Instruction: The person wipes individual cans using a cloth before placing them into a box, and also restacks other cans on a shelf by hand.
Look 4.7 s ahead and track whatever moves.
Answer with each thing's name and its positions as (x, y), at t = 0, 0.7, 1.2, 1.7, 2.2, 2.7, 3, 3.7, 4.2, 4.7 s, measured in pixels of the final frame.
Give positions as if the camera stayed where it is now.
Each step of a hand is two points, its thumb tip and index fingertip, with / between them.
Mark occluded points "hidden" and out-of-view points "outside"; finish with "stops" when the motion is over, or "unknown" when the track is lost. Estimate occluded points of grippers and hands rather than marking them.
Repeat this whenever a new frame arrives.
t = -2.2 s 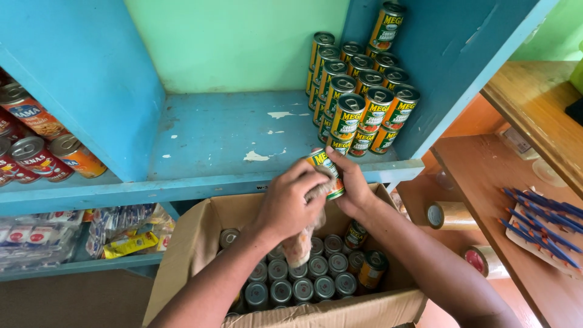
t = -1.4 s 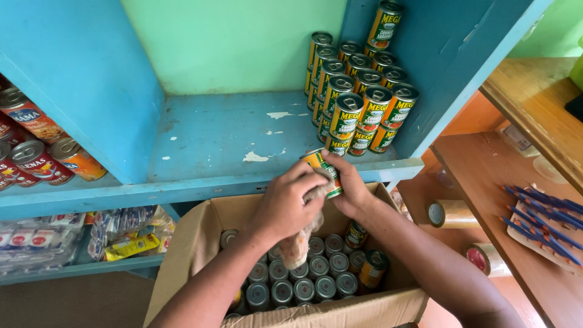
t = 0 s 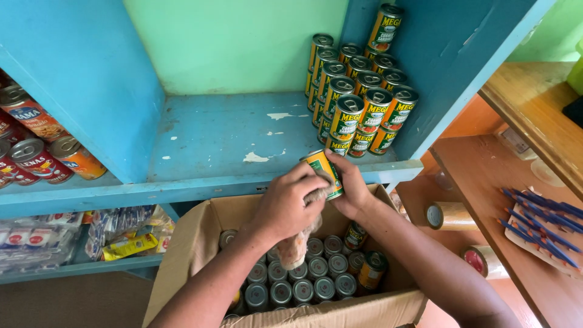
stained beige cloth: (297, 235) (295, 217) (297, 222) (299, 238) (296, 216) (298, 243) (301, 219) (301, 231) (304, 222) (300, 214)
left hand: (324, 194)/(327, 189) (308, 176)/(311, 169) (314, 183)/(317, 176) (327, 195)/(329, 191) (309, 176)/(313, 170) (330, 204)/(332, 202) (317, 183)/(319, 175) (323, 191)/(326, 185) (320, 186)/(324, 179) (312, 178)/(316, 169)
right hand: (330, 144)/(313, 156) (325, 151)/(311, 163) (324, 151)/(310, 163) (324, 149)/(316, 157) (321, 152)/(312, 164) (329, 147)/(313, 156) (327, 149)/(312, 162) (324, 149)/(315, 164) (330, 147)/(315, 160) (323, 155)/(313, 162)

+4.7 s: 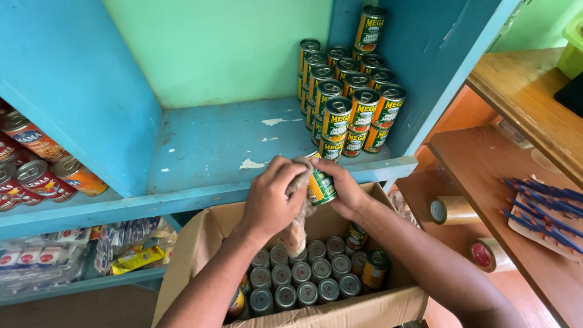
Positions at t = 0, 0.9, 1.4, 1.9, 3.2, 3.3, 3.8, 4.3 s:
green and yellow Mega sardine can: (319, 180) (318, 179) (319, 176) (319, 179) (315, 167) stops
stained beige cloth: (295, 217) (291, 212) (295, 237) (272, 192) (281, 210) (278, 211) (282, 213) (277, 211)
left hand: (305, 181)/(308, 173) (298, 178)/(299, 171) (316, 196)/(318, 192) (267, 163)/(266, 154) (286, 177)/(291, 168) (283, 175)/(288, 167) (292, 181)/(298, 171) (285, 174)/(291, 163)
right hand: (316, 158)/(307, 165) (316, 154)/(306, 165) (320, 152)/(309, 163) (318, 149)/(302, 168) (323, 149)/(321, 150) stops

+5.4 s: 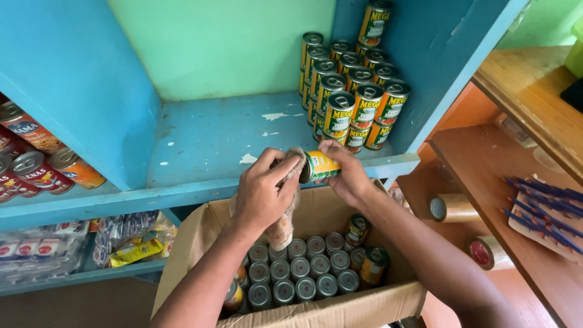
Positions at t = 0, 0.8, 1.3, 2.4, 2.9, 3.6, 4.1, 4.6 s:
stained beige cloth: (281, 214) (282, 218) (285, 213) (282, 216) (284, 226) (277, 227) (275, 237) (287, 239)
left hand: (298, 169)/(302, 159) (284, 172)/(290, 160) (290, 172)/(294, 160) (286, 172)/(292, 163) (299, 183)/(303, 181) (297, 179)/(300, 170) (301, 184)/(301, 179) (311, 191)/(319, 184)
right hand: (326, 146)/(320, 147) (315, 154)/(321, 141) (322, 147)/(328, 130) (319, 173)/(324, 123) (316, 171)/(319, 140) (303, 188)/(302, 154) stops

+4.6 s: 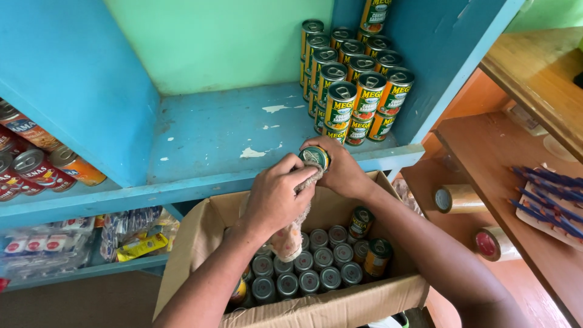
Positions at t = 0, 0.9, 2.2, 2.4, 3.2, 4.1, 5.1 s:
left hand: (312, 182)/(320, 174) (306, 172)/(310, 164) (308, 176)/(310, 170) (307, 177)/(309, 174) (304, 175)/(311, 167) (295, 170)/(299, 163) (296, 170)/(301, 160)

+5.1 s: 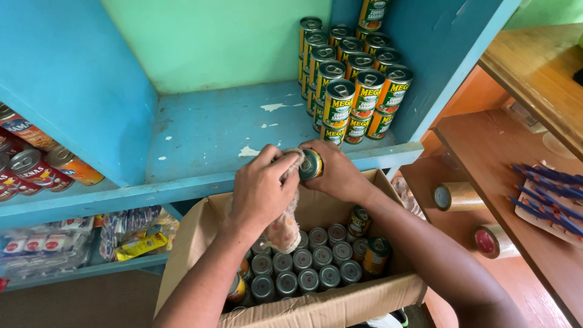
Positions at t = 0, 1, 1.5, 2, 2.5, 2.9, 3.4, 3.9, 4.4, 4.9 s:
stained beige cloth: (283, 223) (285, 222) (288, 225) (288, 226) (286, 234) (290, 235) (277, 227) (283, 237) (289, 220) (272, 243)
left hand: (294, 169)/(299, 160) (294, 171)/(299, 158) (292, 170)/(295, 157) (290, 170)/(292, 160) (295, 179)/(293, 176) (307, 181)/(312, 171) (292, 171)/(291, 171) (307, 182)/(305, 179) (298, 171)/(301, 164) (302, 189)/(300, 190)
right hand: (303, 183)/(298, 146) (303, 187)/(296, 153) (303, 186)/(295, 154) (303, 185)/(295, 153) (301, 185)/(296, 150) (302, 185)/(295, 150) (304, 186)/(295, 152) (304, 188)/(295, 154) (303, 188)/(294, 155) (302, 191)/(292, 162)

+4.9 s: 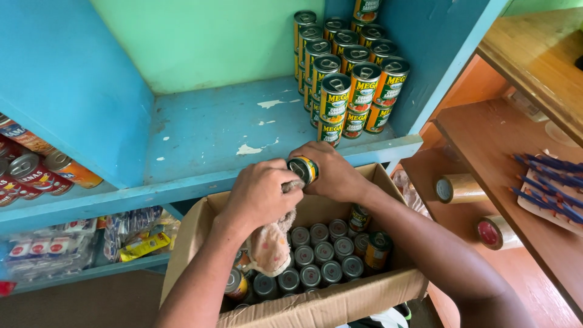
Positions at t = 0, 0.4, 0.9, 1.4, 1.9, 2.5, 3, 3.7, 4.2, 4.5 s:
green and yellow Mega sardine can: (303, 170) (305, 166) (306, 162) (303, 163) (311, 165) (312, 167) (300, 154) (303, 158) (303, 161) (314, 139)
stained beige cloth: (271, 241) (284, 217) (279, 193) (256, 171) (284, 184) (292, 191) (285, 195) (278, 191) (274, 179) (258, 162)
left hand: (300, 186)/(298, 187) (291, 168)/(290, 167) (290, 152)/(298, 135) (239, 130)/(241, 122) (287, 170)/(302, 165) (309, 171)/(297, 132) (282, 144)/(283, 136) (275, 146)/(278, 142) (268, 140)/(268, 152) (232, 131)/(246, 138)
right hand: (301, 188)/(290, 160) (302, 186)/(293, 152) (293, 185)/(297, 154) (292, 189)/(294, 157) (296, 189)/(300, 166) (299, 193)/(291, 158) (306, 161)/(289, 144) (302, 176)/(299, 137) (302, 150)/(293, 143) (323, 122)/(300, 123)

